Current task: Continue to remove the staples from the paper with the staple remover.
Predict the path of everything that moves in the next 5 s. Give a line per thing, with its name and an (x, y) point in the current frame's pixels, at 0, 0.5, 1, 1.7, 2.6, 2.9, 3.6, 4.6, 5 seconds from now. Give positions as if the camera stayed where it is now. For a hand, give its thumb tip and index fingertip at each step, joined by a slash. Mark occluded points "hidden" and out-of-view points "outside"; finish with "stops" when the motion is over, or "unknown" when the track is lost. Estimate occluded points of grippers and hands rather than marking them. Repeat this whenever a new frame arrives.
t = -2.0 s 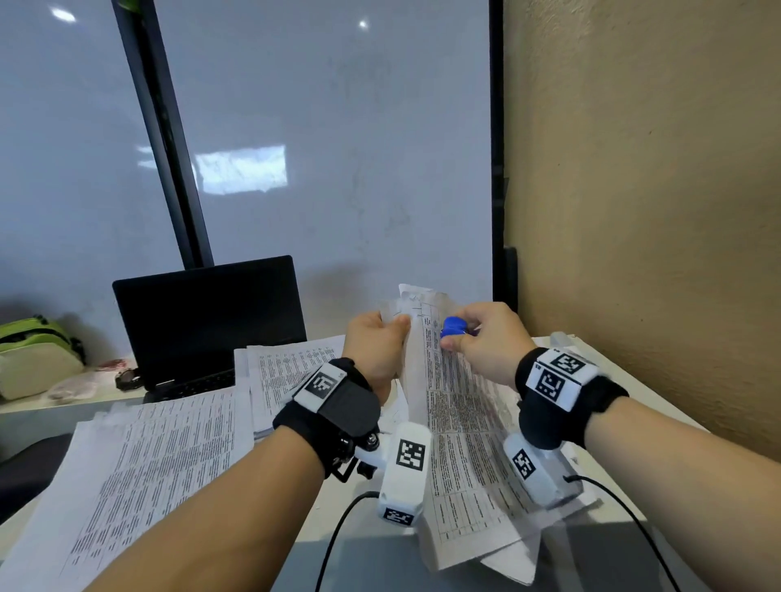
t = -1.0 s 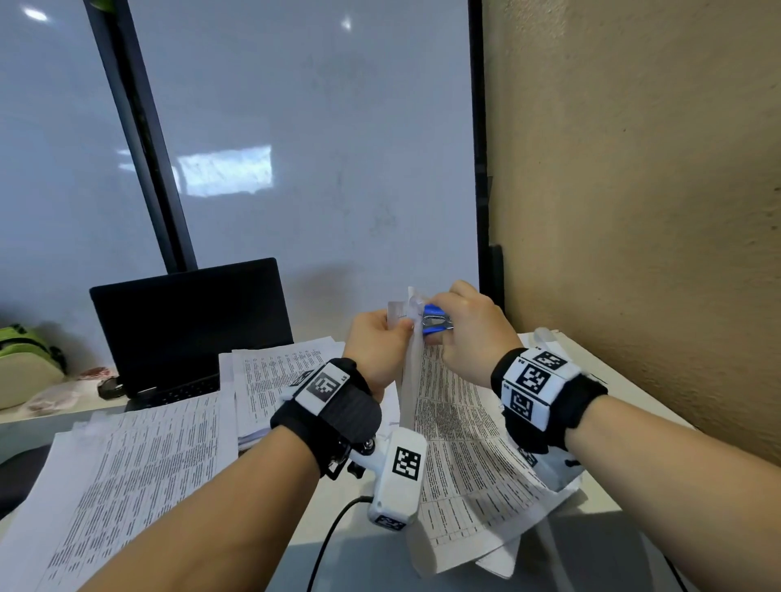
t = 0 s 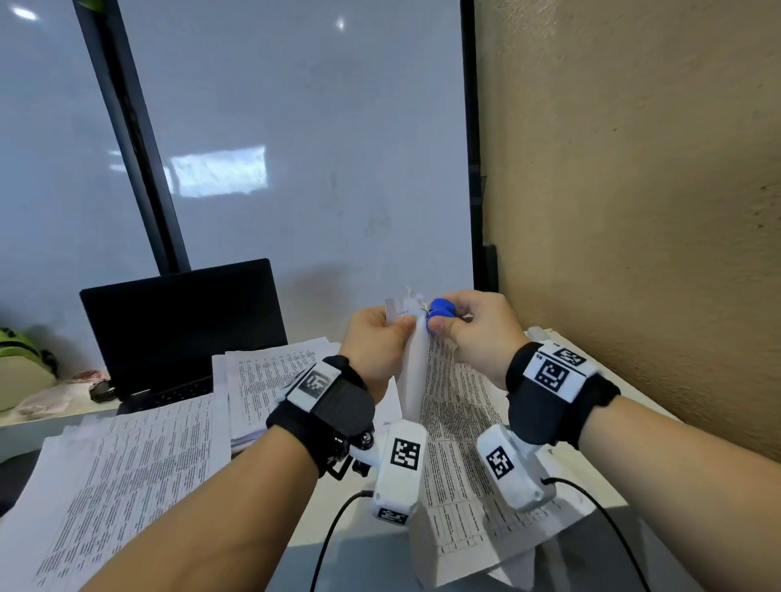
blue staple remover: (442, 310) (464, 306) (564, 304) (583, 325) (512, 330) (428, 298) (414, 301) (568, 397) (483, 405)
set of printed sheets: (461, 433) (478, 415) (558, 405) (542, 410) (454, 391) (451, 407) (443, 422) (438, 420) (434, 417)
left hand: (411, 323)/(427, 325) (425, 321)/(442, 319) (515, 318)/(536, 312) (477, 304)/(491, 308) (396, 308)/(399, 320) (397, 307)/(408, 313) (394, 310)/(408, 308) (369, 334)/(372, 342) (372, 349)/(357, 331)
right hand: (429, 321)/(429, 313) (455, 306)/(452, 305) (557, 297)/(561, 302) (572, 325)/(574, 327) (499, 348)/(507, 340) (417, 310)/(428, 310) (408, 312)/(410, 301) (564, 412)/(581, 401) (479, 426)/(491, 408)

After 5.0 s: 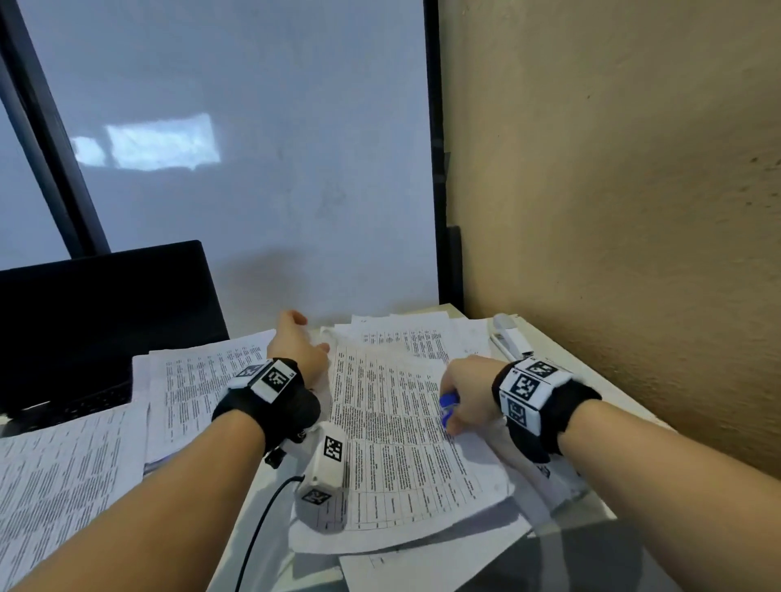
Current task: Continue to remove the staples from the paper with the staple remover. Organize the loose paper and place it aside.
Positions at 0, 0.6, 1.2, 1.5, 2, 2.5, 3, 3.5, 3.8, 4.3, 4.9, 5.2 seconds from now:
blue staple remover: (448, 408) (440, 416) (424, 347) (300, 356) (330, 414) (359, 422) (421, 423) (427, 406) (382, 308) (338, 290) (345, 288) (381, 291)
set of printed sheets: (390, 430) (388, 441) (328, 355) (213, 350) (216, 377) (207, 383) (188, 383) stops
set of printed sheets: (433, 555) (433, 555) (433, 555) (433, 555) (433, 555) (343, 492) (378, 482) (400, 480) (400, 470) (374, 496) (369, 514) (374, 505)
left hand: (321, 347)/(304, 326) (344, 390)/(316, 398) (268, 307)/(271, 331) (195, 319)/(194, 315) (168, 404)/(158, 408) (184, 412)/(172, 415) (340, 393)/(315, 397) (339, 338)/(335, 327) (337, 320)/(351, 308) (331, 315)/(357, 303) (331, 298)/(342, 315) (333, 308)/(342, 315)
right hand: (444, 431)/(456, 410) (437, 436)/(444, 406) (411, 351)/(416, 340) (292, 372)/(302, 354) (326, 423)/(359, 416) (356, 433)/(375, 428) (413, 438)/(427, 424) (423, 413)/(424, 399) (375, 316)/(385, 319) (337, 300)/(349, 294) (349, 294)/(355, 271) (389, 284)/(376, 292)

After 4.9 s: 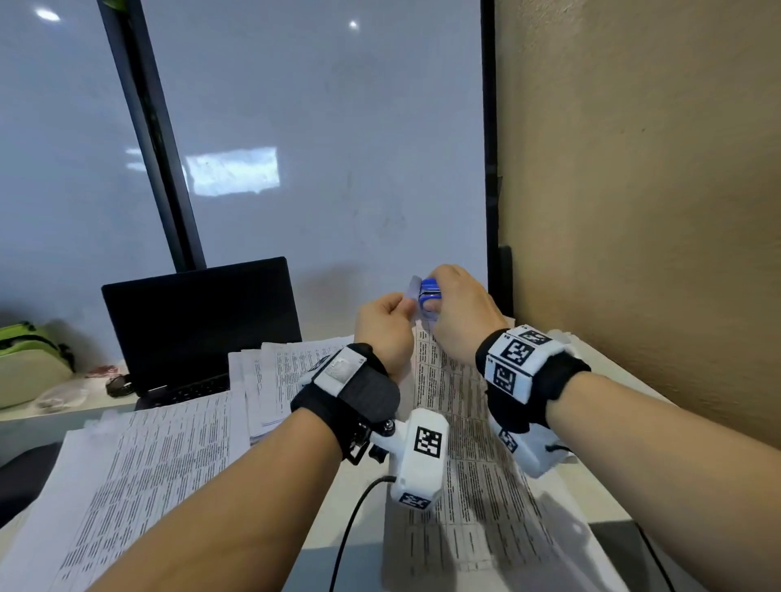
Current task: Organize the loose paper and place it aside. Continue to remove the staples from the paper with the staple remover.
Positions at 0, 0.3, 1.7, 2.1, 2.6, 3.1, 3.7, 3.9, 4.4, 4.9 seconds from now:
blue staple remover: (430, 295) (459, 299) hidden (599, 421) stops
set of printed sheets: (466, 452) (463, 453) (361, 336) (364, 339) (309, 366) (240, 421) (284, 431) (213, 434) stops
stapled packet of printed sheets: (457, 369) (457, 369) (457, 369) (457, 369) (457, 369) (457, 369) (457, 369) (457, 369) (457, 369) (458, 388)
left hand: (409, 305)/(419, 319) (410, 314)/(418, 320) (269, 249)/(262, 270) (317, 360)/(316, 370) (236, 384)/(238, 384) (154, 438)/(154, 430) (276, 415)/(280, 418) (346, 408)/(347, 408) (439, 448)/(433, 403) (402, 444)/(402, 432)
right hand: (426, 302)/(430, 283) (458, 295)/(448, 302) (415, 330)/(419, 323) (414, 365)/(409, 345) (389, 398)/(384, 394) (314, 411)/(309, 402) (466, 404)/(470, 395) (503, 410)/(505, 391) (549, 425)/(534, 400) (571, 433)/(565, 389)

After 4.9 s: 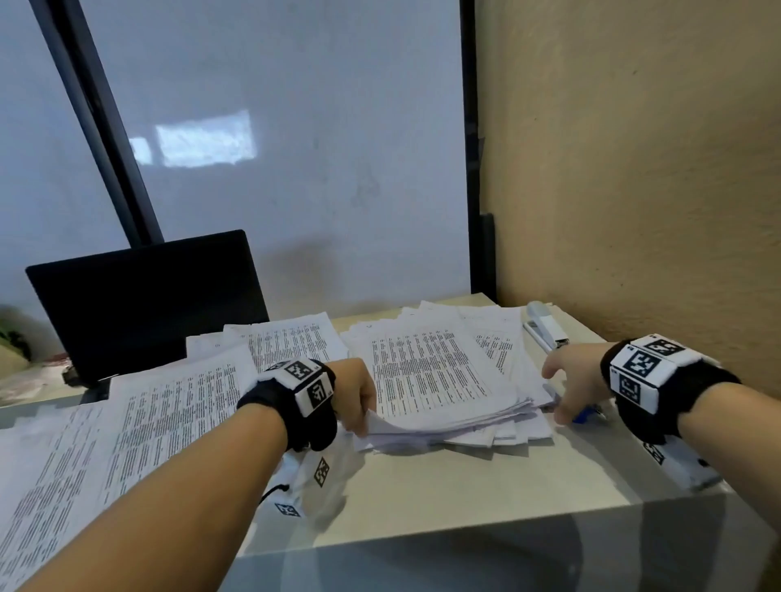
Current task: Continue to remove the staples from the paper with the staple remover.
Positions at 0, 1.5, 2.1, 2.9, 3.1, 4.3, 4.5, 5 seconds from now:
blue staple remover: (586, 413) (508, 357) (524, 379) (492, 344) (484, 354) (476, 349) stops
stapled packet of printed sheets: (427, 370) (434, 371) (439, 383) (442, 392) stops
left hand: (367, 432)/(368, 418) (394, 401)/(369, 357) (398, 419)/(388, 390) (387, 372)/(362, 354) (387, 367)/(361, 348) (365, 330)/(341, 309) (359, 321)/(359, 298) (366, 336)/(372, 332)
right hand: (548, 414)/(543, 365) (501, 384)/(493, 360) (522, 407)/(508, 386) (488, 372)/(470, 349) (489, 373)/(468, 368) stops

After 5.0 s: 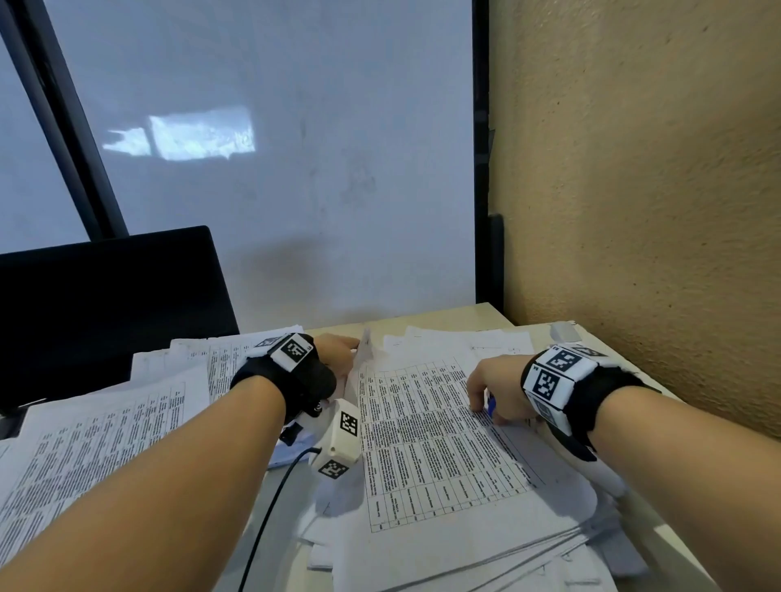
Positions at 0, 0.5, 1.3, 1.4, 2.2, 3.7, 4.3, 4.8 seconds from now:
blue staple remover: (491, 404) (492, 409) (437, 303) (406, 288) (364, 282) (635, 468) (447, 331) (360, 304)
stapled packet of printed sheets: (433, 437) (436, 438) (415, 443) (412, 445) (411, 509) (445, 483) (435, 497) (418, 519)
left hand: (347, 362)/(356, 354) (369, 333)/(362, 362) (338, 302)/(347, 303) (328, 297)/(343, 302) (323, 295)/(345, 303) (358, 317)/(352, 335) (348, 313)/(344, 337) (335, 331)/(360, 332)
right hand: (498, 413)/(475, 409) (503, 419)/(476, 411) (413, 331)/(420, 295) (386, 317)/(386, 289) (358, 293)/(343, 261) (621, 468)/(657, 451) (431, 350)/(456, 348) (346, 326)/(355, 302)

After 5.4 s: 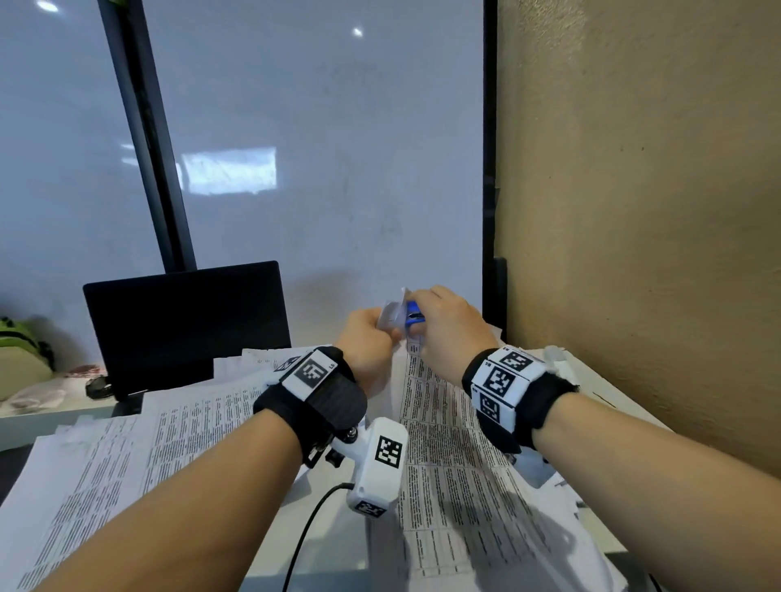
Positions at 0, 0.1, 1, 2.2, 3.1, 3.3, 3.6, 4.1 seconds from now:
blue staple remover: (414, 316) (417, 317) (453, 320) (441, 325) (496, 357) (574, 403) (610, 438) (495, 360)
stapled packet of printed sheets: (449, 454) (445, 456) (445, 438) (453, 436) (460, 450) (461, 458) (454, 458) (428, 395)
left hand: (392, 341)/(414, 330) (388, 347)/(415, 333) (351, 335)/(350, 307) (422, 325)/(420, 343) (399, 328)/(404, 346) (398, 333)/(406, 350) (387, 339)/(394, 354) (347, 288)/(342, 309)
right hand: (416, 331)/(406, 300) (416, 331)/(407, 303) (451, 326)/(443, 309) (434, 332)/(430, 314) (496, 359)/(491, 359) (576, 399)/(581, 400) (605, 439)/(616, 427) (489, 362)/(482, 354)

